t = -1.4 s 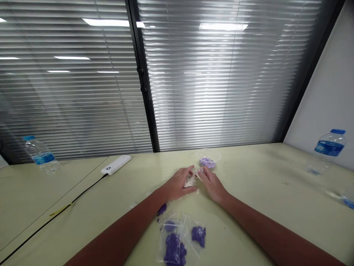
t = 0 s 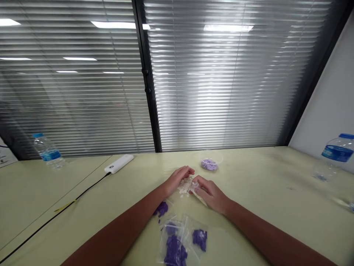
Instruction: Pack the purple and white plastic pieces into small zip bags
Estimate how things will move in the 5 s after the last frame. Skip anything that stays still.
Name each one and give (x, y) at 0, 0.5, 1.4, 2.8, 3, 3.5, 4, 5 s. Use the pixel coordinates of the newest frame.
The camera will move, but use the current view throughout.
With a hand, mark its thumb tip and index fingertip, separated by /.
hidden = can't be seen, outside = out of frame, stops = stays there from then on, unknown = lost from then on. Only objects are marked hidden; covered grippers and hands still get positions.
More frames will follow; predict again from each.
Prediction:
small clear zip bag of white pieces: (194, 188) (191, 193) (201, 182) (196, 180) (196, 179) (194, 183) (193, 191) (198, 179)
left hand: (188, 166)/(193, 173) (187, 165)/(195, 176) (188, 168)/(195, 168) (187, 186)/(187, 185) (187, 185)/(187, 184) (189, 171)/(188, 172) (196, 177)/(196, 178) (185, 171)/(185, 173)
right hand: (196, 187)/(195, 190) (192, 191)/(187, 195) (200, 175)/(197, 180) (197, 180)/(198, 176) (197, 180)/(198, 176) (193, 188)/(191, 181) (193, 190)/(190, 184) (199, 181)/(198, 176)

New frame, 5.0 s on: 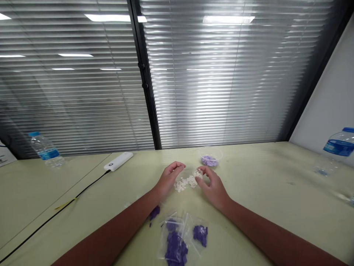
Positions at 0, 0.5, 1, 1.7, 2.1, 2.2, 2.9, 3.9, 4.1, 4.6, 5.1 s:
small clear zip bag of white pieces: (197, 176) (195, 179) (195, 179) (195, 178) (195, 177) (195, 177) (194, 182) (192, 179) (192, 180) (193, 178) (194, 174)
left hand: (184, 168)/(185, 170) (180, 184)/(176, 184) (184, 187)/(183, 176) (185, 184)/(186, 181) (184, 183)/(183, 183) (184, 182)/(183, 182) (189, 180)/(188, 180) (187, 174)/(189, 171) (187, 173)/(189, 175) (189, 185)/(188, 185) (180, 172)/(182, 170)
right hand: (198, 177)/(198, 173) (195, 182)/(194, 181) (194, 183)/(194, 183) (195, 181)/(195, 180) (196, 179)/(196, 176) (196, 179)/(196, 177) (193, 188)/(192, 179) (192, 185)/(189, 174) (193, 184)/(188, 174) (195, 181)/(191, 171) (197, 178)/(194, 167)

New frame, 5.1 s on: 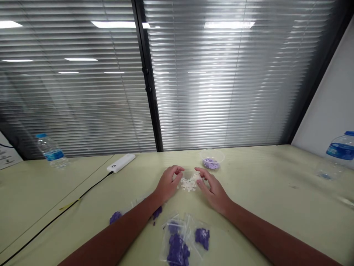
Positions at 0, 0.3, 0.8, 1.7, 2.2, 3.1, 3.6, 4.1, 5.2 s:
left hand: (182, 174)/(184, 172) (176, 168)/(178, 176) (180, 179)/(181, 177) (189, 184)/(188, 184) (187, 183)/(186, 184) (193, 179)/(191, 178) (193, 178)/(193, 181) (187, 175)/(188, 179) (191, 184)/(194, 173)
right hand: (199, 181)/(196, 170) (202, 176)/(200, 168) (198, 180)/(197, 171) (198, 185)/(198, 177) (198, 186)/(197, 179) (195, 188)/(193, 177) (196, 187)/(193, 177) (197, 184)/(194, 174) (197, 184)/(195, 172)

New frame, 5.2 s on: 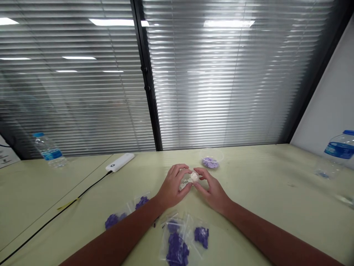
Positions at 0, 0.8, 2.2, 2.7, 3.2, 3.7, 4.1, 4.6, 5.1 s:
small clear zip bag of white pieces: (194, 177) (193, 179) (190, 180) (191, 184) (188, 188) (188, 188) (189, 185) (187, 183) (183, 178)
pile of small white plastic pieces: (184, 184) (185, 185) hidden hidden hidden hidden hidden hidden (195, 184)
left hand: (190, 183)/(193, 172) (194, 189)/(188, 184) (193, 187)/(195, 179) (190, 172)/(200, 182) (191, 174)/(198, 191) (191, 173)/(199, 189) (189, 172)/(199, 188) (188, 171)/(197, 185) (180, 166)/(192, 173)
right hand: (196, 182)/(194, 171) (199, 180)/(195, 174) (196, 187)/(190, 182) (199, 181)/(195, 176) (195, 188)/(190, 187) (194, 189)/(191, 188) (199, 188)/(195, 181) (202, 188)/(194, 181) (208, 173)/(209, 188)

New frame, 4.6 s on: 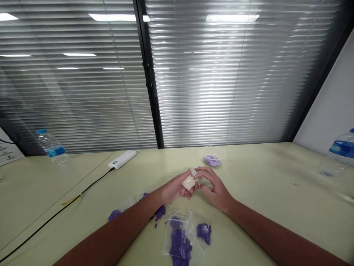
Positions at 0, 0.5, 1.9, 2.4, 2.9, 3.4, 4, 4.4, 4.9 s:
small clear zip bag of white pieces: (190, 181) (185, 176) (179, 172) (186, 179) (185, 180) (187, 178) (185, 172) (174, 166) (168, 165)
pile of small white plastic pieces: hidden (199, 181) (199, 181) (199, 181) (199, 181) (199, 181) (199, 181) (195, 182) (187, 182)
left hand: (190, 169)/(199, 183) (182, 164)/(194, 171) (178, 164)/(187, 169) (188, 170)/(193, 178) (187, 169)/(194, 179) (193, 183)/(195, 179) (192, 176)/(193, 174) (169, 157)/(181, 161) (159, 156)/(175, 160)
right hand: (204, 185)/(196, 179) (210, 171)/(211, 186) (192, 175)/(197, 181) (191, 165)/(201, 171) (190, 164)/(198, 172) (192, 158)/(196, 169) (194, 158)/(196, 163) (195, 182)/(209, 191) (182, 189)/(177, 179)

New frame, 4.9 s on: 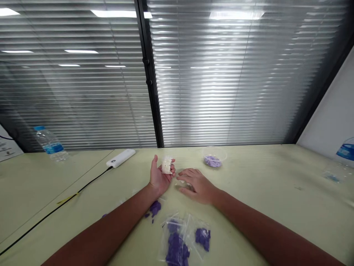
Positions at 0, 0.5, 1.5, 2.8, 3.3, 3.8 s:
small clear zip bag of white pieces: (167, 166) (170, 167) (173, 168) (185, 178) (184, 177) (181, 177)
pile of small white plastic pieces: (185, 185) (188, 185) (190, 184) (195, 188) stops
left hand: (158, 156)/(174, 160) (165, 157)/(178, 162) (170, 159)/(181, 165) (184, 166)/(194, 178) (180, 162)/(194, 178) (178, 161)/(188, 176)
right hand: (180, 191)/(176, 180) (183, 190)/(182, 183) (186, 191)/(195, 185) (188, 167)/(195, 174) (194, 162)/(190, 169) (191, 173)/(185, 172)

